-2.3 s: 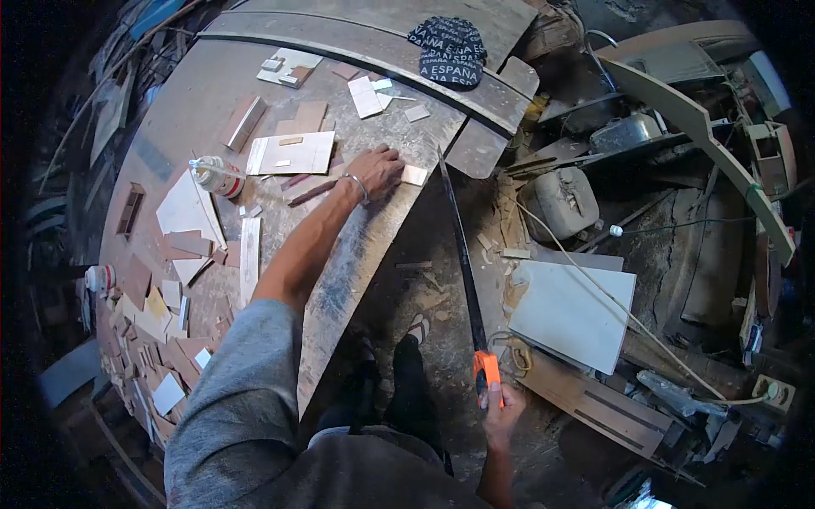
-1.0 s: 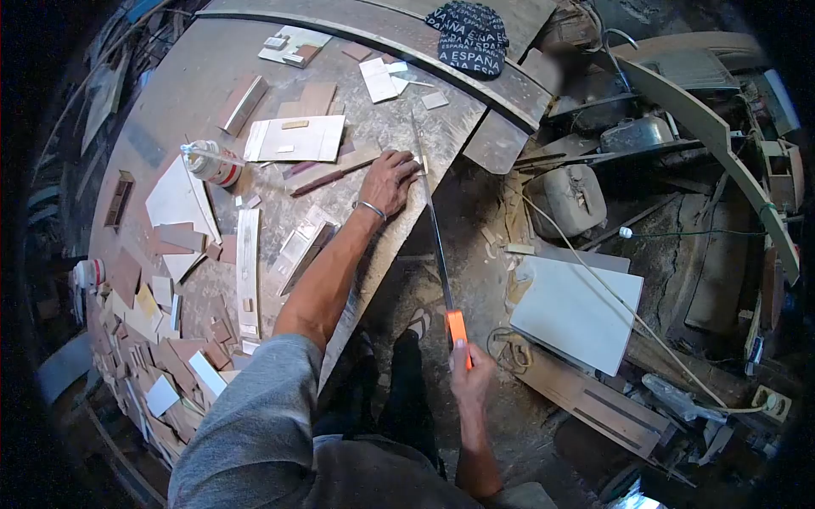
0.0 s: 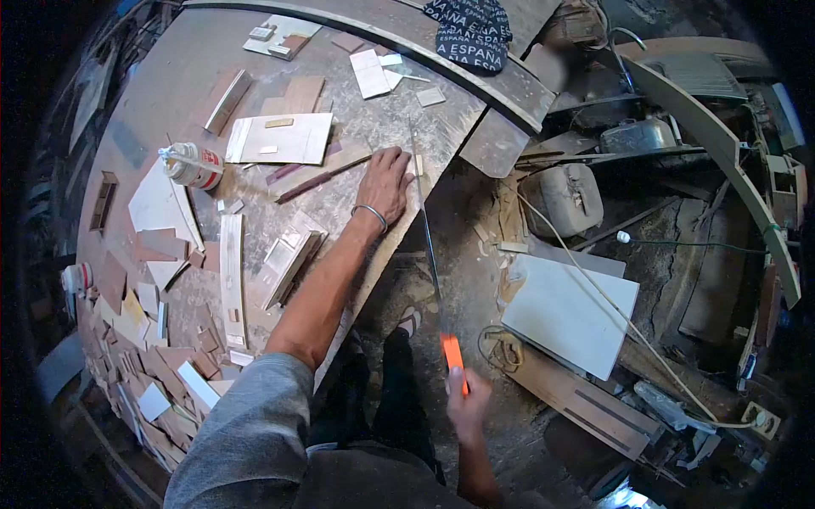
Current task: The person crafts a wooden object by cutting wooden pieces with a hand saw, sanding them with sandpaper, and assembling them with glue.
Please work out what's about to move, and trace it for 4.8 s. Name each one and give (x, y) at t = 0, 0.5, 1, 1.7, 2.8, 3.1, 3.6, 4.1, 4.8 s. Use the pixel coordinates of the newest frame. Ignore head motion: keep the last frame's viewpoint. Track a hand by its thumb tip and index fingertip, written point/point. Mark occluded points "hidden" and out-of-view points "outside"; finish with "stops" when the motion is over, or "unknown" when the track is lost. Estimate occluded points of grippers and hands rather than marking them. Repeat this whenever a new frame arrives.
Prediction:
hand saw with orange handle: (433, 267) (430, 249) (429, 256) (427, 243) (427, 262) (423, 265) (427, 278) (434, 294) (436, 264)
pale rectangular wood piece: (414, 164) (411, 165) (411, 164) (410, 164) (419, 200) (419, 201) (420, 197) (419, 194) (412, 189)
left hand: (409, 175)/(407, 155) (408, 174)/(408, 156) (406, 174)/(407, 157) (404, 176)/(407, 157) (410, 211)/(416, 192) (410, 209)/(415, 192) (413, 208)/(416, 191) (411, 204)/(415, 187) (413, 197)/(413, 178)
right hand: (456, 367)/(453, 389) (449, 345)/(442, 366) (446, 356)/(439, 378) (441, 345)/(436, 364) (433, 355)/(429, 376) (423, 356)/(416, 376) (433, 373)/(429, 390) (447, 394)/(441, 410) (457, 362)/(451, 381)

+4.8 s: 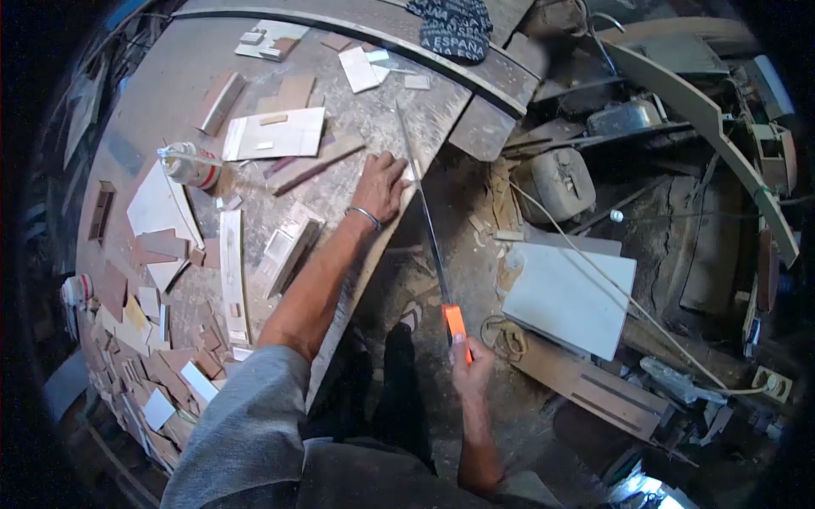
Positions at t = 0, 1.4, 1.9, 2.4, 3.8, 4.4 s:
hand saw with orange handle: (433, 244) (425, 248) (429, 263) (427, 254) (478, 160) (429, 91)
pale rectangular wood piece: (405, 174) (410, 177) (409, 177) (409, 177) (380, 148) (380, 148)
small narrow pale wood strip: hidden hidden hidden hidden (358, 175) (385, 261)
left hand: (406, 181)/(405, 163) (404, 186)/(407, 167) (403, 183)/(406, 168) (405, 185)/(407, 167) (359, 192)/(353, 172) (376, 253)/(374, 241)
right hand: (460, 339)/(456, 360) (441, 347)/(439, 366) (448, 363)/(444, 384) (449, 354)/(447, 374) (526, 255)/(521, 279) (473, 163)/(488, 169)

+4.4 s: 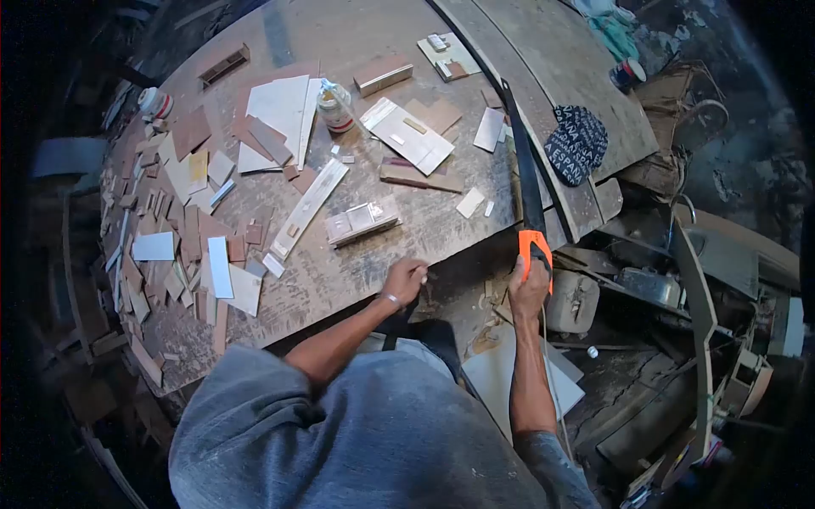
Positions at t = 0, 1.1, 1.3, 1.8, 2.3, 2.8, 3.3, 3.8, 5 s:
hand saw with orange handle: (527, 188) (511, 135) (514, 143) stops
small narrow pale wood strip: (423, 276) (437, 257) (453, 253) (489, 247) (457, 227) (437, 228) (432, 227) (439, 219) (303, 147)
long brown plywood strip: (269, 140) (269, 140) (269, 140) (269, 140) (269, 140) (269, 140) (269, 140) (269, 140) (243, 136)
left hand: (422, 267)/(425, 259) (430, 257)/(428, 255) (444, 253)/(442, 250) (465, 268)/(462, 274) (383, 295)/(384, 296) (299, 248)/(298, 236) (332, 207)/(333, 202) (283, 217)/(284, 215) (243, 147)/(242, 140)
right hand: (521, 259)/(526, 268) (513, 208)/(512, 203) (484, 246)/(476, 231) (496, 250)/(494, 242) (461, 234)/(458, 227) (440, 233)/(441, 220) (434, 235)/(441, 224) (439, 221)/(437, 220) (302, 152)/(306, 148)

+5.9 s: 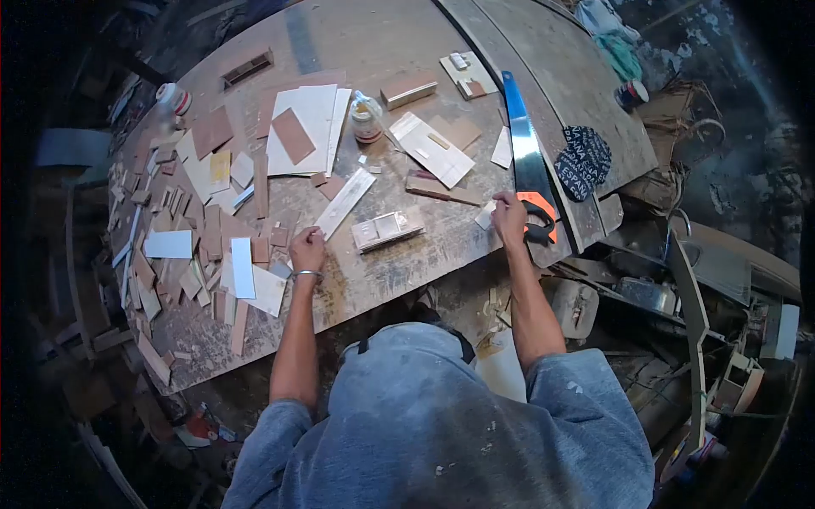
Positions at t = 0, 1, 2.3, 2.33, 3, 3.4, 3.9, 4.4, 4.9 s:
small narrow pale wood strip: (490, 206) hidden (492, 225) (491, 224) hidden hidden hidden hidden hidden
wood block with reddish sandpaper: (443, 191) (417, 257) (462, 237) stops
left hand: (318, 233)/(318, 230) (392, 234)/(396, 221) (462, 231)/(458, 212) (462, 233)/(458, 214) (452, 244)/(454, 219) stops
right hand: (495, 202)/(498, 190) (431, 269)/(405, 277) (492, 231)/(492, 221) (491, 231)/(491, 221) (465, 228)/(466, 226) (462, 228)/(465, 226) (463, 230)/(465, 230) (461, 223)/(464, 228) (460, 220)/(464, 219)

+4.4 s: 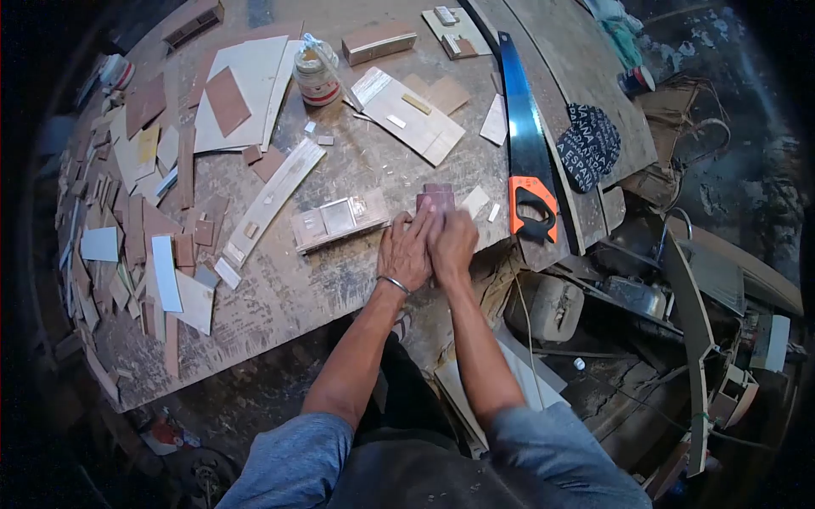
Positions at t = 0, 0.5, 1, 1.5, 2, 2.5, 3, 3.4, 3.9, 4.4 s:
small narrow pale wood strip: hidden hidden hidden (474, 197) (483, 201) hidden hidden hidden (452, 180) (476, 193)
right hand: (439, 215)/(444, 221) (439, 210)/(444, 209) (439, 216)/(445, 219) (477, 200)/(482, 185) (485, 210)/(491, 192) (443, 214)/(445, 203) (439, 218)/(443, 207) (442, 237)/(446, 230) (452, 185)/(458, 173) (478, 200)/(483, 180)

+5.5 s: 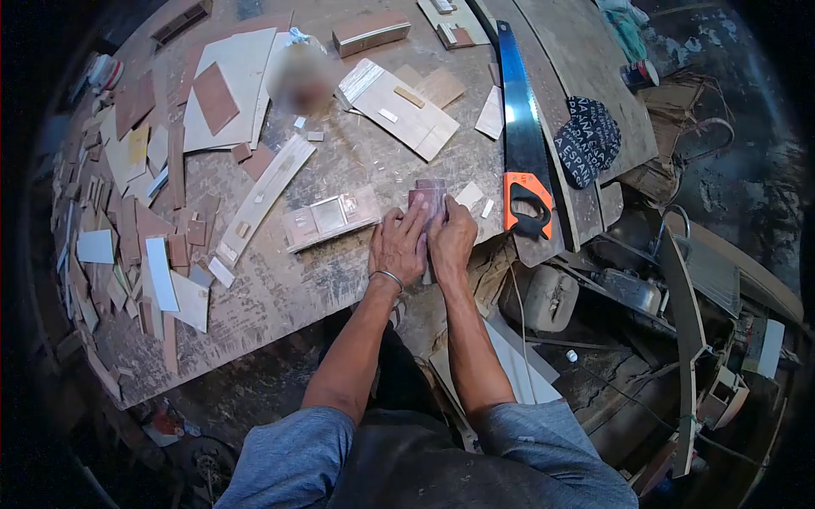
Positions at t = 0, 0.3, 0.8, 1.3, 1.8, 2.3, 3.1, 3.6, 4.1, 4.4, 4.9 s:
right hand: (442, 212)/(444, 205) (443, 213)/(448, 199) (434, 211)/(436, 201) (453, 206)/(459, 188) (440, 219)/(441, 211) (434, 221)/(438, 214) (465, 201)/(469, 195) (433, 229)/(438, 225) (447, 203)/(450, 192) (454, 214)/(454, 208) (452, 208)/(457, 200)

